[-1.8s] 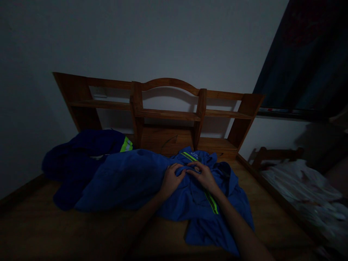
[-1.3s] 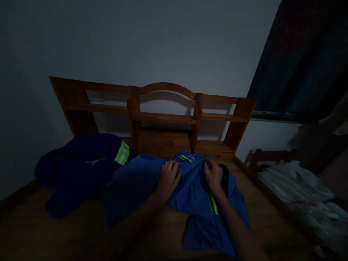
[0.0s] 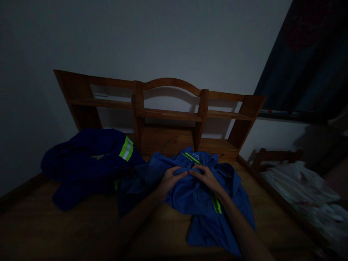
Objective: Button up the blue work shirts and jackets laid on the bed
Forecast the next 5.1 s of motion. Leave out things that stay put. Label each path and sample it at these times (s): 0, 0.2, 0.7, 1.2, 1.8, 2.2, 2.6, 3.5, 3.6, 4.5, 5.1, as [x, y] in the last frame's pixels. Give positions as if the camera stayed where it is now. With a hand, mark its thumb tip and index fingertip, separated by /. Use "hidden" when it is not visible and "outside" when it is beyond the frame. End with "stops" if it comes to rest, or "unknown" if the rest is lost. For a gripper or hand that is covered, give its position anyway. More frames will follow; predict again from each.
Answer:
right hand: [192, 171]/[191, 173] [191, 172]/[191, 174] [191, 172]/[192, 170] [193, 173]/[193, 172] [193, 174]/[193, 171] [193, 174]/[192, 171] [192, 175]/[192, 171] [207, 162]/[204, 159] [212, 162]/[210, 158] [192, 171]/[191, 170] [191, 174]/[192, 173]

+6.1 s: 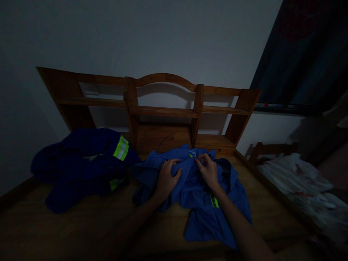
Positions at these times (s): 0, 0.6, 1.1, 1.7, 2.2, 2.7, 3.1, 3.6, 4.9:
left hand: [180, 168]/[181, 162] [179, 169]/[178, 169] [183, 170]/[179, 168] [184, 173]/[183, 170] [186, 173]/[184, 170] [184, 171]/[183, 169] [181, 169]/[181, 168] [182, 169]/[182, 167] [180, 170]/[169, 161]
right hand: [197, 160]/[198, 160] [187, 170]/[185, 165] [189, 165]/[187, 165] [189, 165]/[188, 164] [189, 165]/[188, 164] [188, 168]/[188, 166] [187, 172]/[186, 170] [187, 171]/[186, 169] [197, 182]/[199, 163]

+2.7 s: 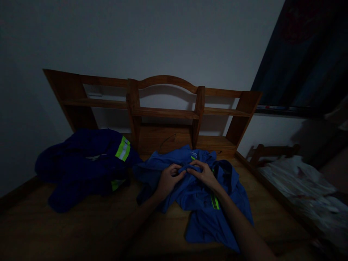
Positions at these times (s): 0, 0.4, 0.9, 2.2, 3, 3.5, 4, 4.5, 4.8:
light blue work shirt with neon stripes: [194, 193] [194, 194] [194, 194] [193, 189] [146, 151] [90, 147] [79, 159] [80, 164] [80, 164]
left hand: [185, 172]/[184, 171] [182, 171]/[182, 169] [183, 170]/[183, 169] [181, 171]/[170, 162] [146, 153]/[142, 141] [67, 160]/[70, 147] [93, 167]/[90, 149] [170, 166]/[174, 166] [169, 168]/[171, 168]
right hand: [189, 169]/[189, 167] [188, 173]/[187, 171] [188, 172]/[187, 170] [197, 184]/[200, 164] unknown

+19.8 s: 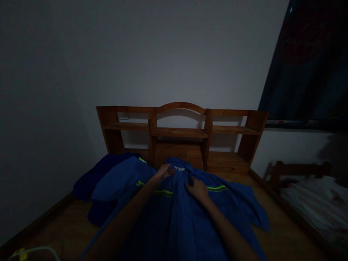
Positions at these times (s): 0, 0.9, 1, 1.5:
right hand: [188, 184]/[190, 179] [195, 185]/[191, 172] [195, 186]/[191, 177] [197, 187]/[191, 186]

